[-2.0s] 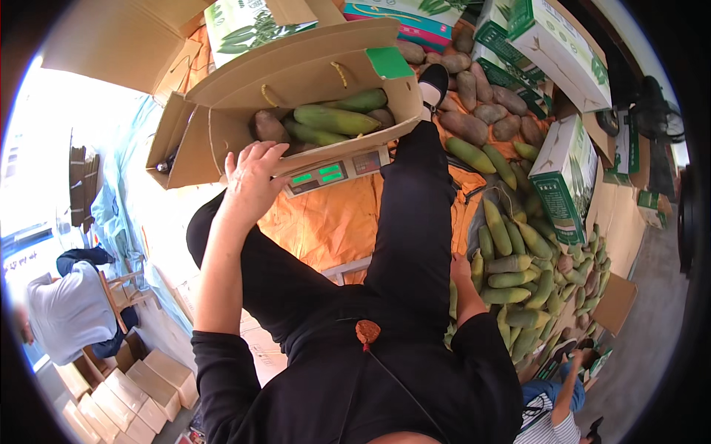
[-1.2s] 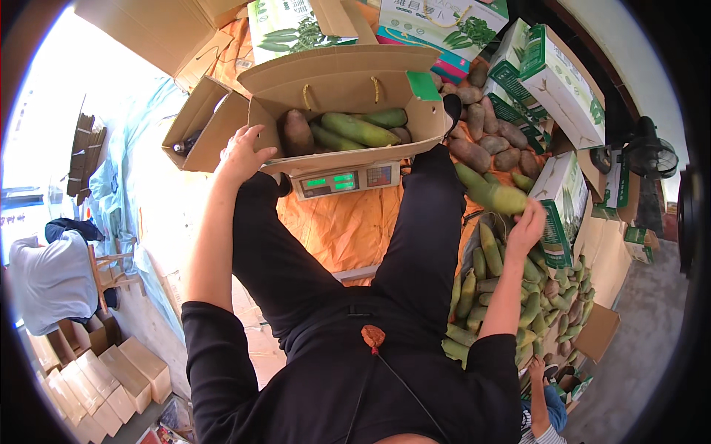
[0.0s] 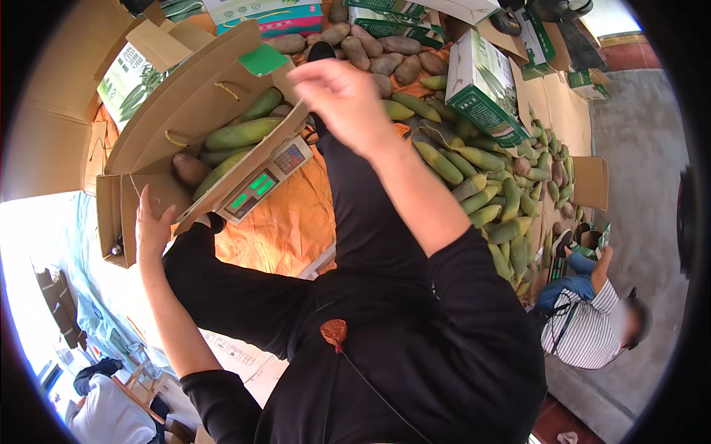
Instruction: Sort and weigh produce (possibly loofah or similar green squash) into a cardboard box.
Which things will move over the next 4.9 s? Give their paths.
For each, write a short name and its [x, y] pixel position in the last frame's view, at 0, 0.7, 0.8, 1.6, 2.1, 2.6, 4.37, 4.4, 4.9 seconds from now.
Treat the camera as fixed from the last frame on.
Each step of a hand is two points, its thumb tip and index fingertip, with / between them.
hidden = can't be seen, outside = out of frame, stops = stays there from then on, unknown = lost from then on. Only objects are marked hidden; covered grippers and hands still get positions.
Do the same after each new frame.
left hand: [170, 209]/[147, 185] [156, 207]/[137, 186] [153, 210]/[133, 190] [162, 204]/[138, 185] [164, 208]/[139, 188] [167, 204]/[143, 184] [161, 213]/[140, 195] [159, 215]/[139, 196] [151, 217]/[133, 201]
right hand: [300, 89]/[293, 78] [440, 196]/[439, 196] [439, 196]/[440, 194] [425, 206]/[434, 189] [424, 202]/[430, 200] [438, 195]/[439, 196] [361, 83]/[356, 81] [380, 86]/[375, 84] [447, 209]/[449, 208]

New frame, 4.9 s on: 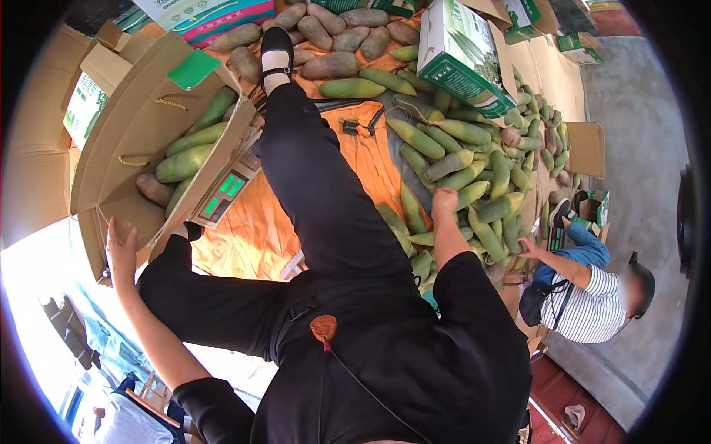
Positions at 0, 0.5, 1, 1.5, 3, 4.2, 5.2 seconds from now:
green radish with pale tip: hidden hidden hidden [406, 70] [211, 109] stops
left hand: [131, 230]/[113, 217] [135, 229]/[113, 216] [145, 218]/[121, 205] [145, 217]/[121, 205] [136, 220]/[119, 205] [143, 219]/[121, 205] [136, 210]/[122, 206]
right hand: [439, 189]/[442, 189] [455, 196]/[459, 202] [454, 194]/[463, 197] [383, 96]/[400, 64] [425, 204]/[426, 202] [441, 184]/[432, 186] [403, 180]/[407, 174]

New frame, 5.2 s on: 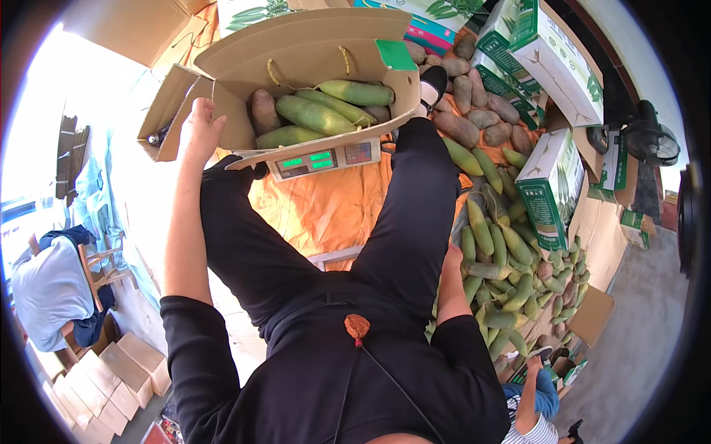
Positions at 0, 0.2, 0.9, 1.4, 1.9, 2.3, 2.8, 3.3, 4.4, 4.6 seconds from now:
cardboard produce box with green tab: [313, 91] [304, 92] [307, 91] [309, 91] [314, 73] [184, 70] [151, 252] [237, 315] [229, 315] [229, 315]
left hand: [222, 119]/[211, 106] [212, 123]/[199, 113] [222, 120]/[218, 108] [228, 114]/[228, 103] [209, 94]/[210, 86] [94, 149]/[106, 133] [124, 314]/[125, 304] [168, 329]/[172, 325] [140, 208]/[132, 191] [214, 151]/[210, 125]
right hand: [439, 247]/[444, 244] [458, 195]/[459, 191] [406, 77]/[410, 72] [405, 77]/[411, 66] [430, 55]/[432, 50] outside [174, 197]/[175, 175] [213, 265]/[209, 263] [541, 178]/[543, 176] [554, 206]/[558, 211]

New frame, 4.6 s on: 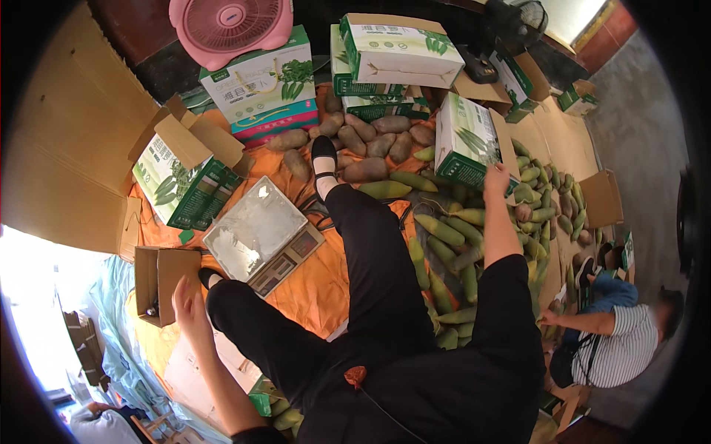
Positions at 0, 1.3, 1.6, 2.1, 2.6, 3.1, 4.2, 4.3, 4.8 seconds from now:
green and white printed produce box: [473, 142] [458, 150] [449, 154] [437, 169] [366, 69] [204, 192] [231, 220] stops
left hand: [196, 295]/[184, 279] [205, 290]/[192, 274] [203, 295]/[191, 278] [210, 295]/[197, 278] [206, 297]/[195, 281] [206, 297]/[197, 284] [214, 290]/[200, 265] [217, 293]/[202, 265] [212, 299]/[202, 273]
right hand: [488, 165]/[496, 165] [473, 171]/[471, 175] [460, 169]/[460, 168] [475, 172]/[473, 168] [436, 157]/[432, 138] [269, 207]/[268, 202] [359, 170]/[355, 162] [392, 187]/[390, 181] [424, 266]/[433, 254]

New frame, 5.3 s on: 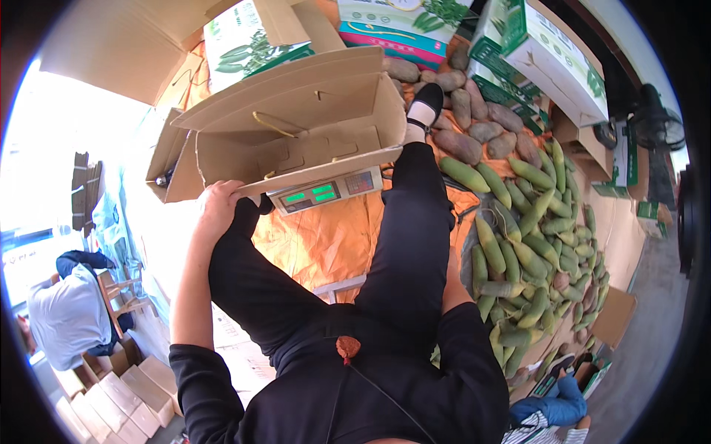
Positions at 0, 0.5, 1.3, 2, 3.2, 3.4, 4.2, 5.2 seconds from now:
green and white printed produce box: [291, 128] [288, 130] [287, 125] [293, 129] [297, 126] [298, 126] [296, 128] [279, 137]
slender green radish: [461, 240] [464, 215] [285, 140] hidden hidden hidden [337, 154] [337, 154]
plump green radish: hidden hidden hidden hidden hidden [474, 276] [471, 240] [280, 107]
right hand: [438, 254]/[449, 248] [452, 222]/[461, 212] [298, 146]/[291, 125] [392, 94]/[392, 77] [479, 215]/[483, 208] [497, 232]/[509, 222] [458, 249]/[478, 251] [317, 127]/[310, 85]

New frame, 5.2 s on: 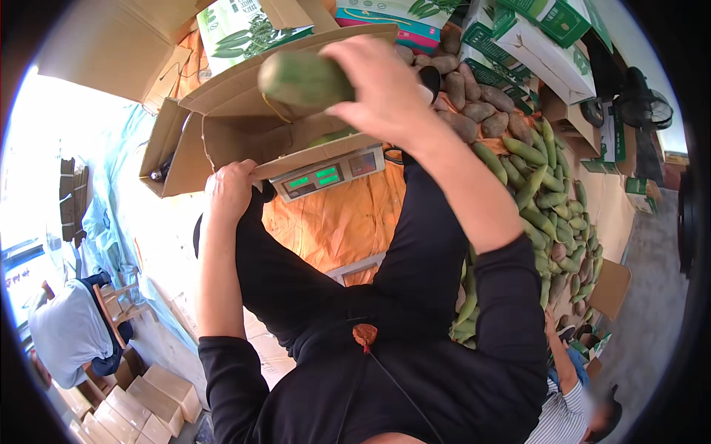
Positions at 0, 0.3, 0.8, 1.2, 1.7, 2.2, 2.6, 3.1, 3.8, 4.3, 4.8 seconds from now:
green and white printed produce box: [291, 117] [299, 112] [302, 114] [309, 106] [294, 111] [300, 111] [301, 114] [300, 114] [300, 107] stops
plump green radish: [309, 80] [276, 139] [294, 152] stops
green radish with yellowish tip: hidden hidden hidden hidden hidden [466, 196] [482, 176] [366, 66] [319, 119] stops
left hand: [249, 175]/[250, 174] [251, 175]/[254, 172] [248, 177]/[252, 170] [248, 176]/[253, 164] [236, 184]/[241, 171] [242, 183]/[249, 171] [245, 179]/[253, 172] [245, 184]/[256, 176] [245, 175]/[250, 168] stops
right hand: [341, 102]/[338, 60] [293, 134]/[284, 122] [405, 70]/[401, 54] [473, 196]/[478, 197] [434, 223]/[434, 214] [439, 215]/[443, 203] [475, 188]/[489, 171] [369, 88]/[378, 40] [436, 90]/[436, 75] [445, 199]/[458, 195] [438, 215]/[448, 214]

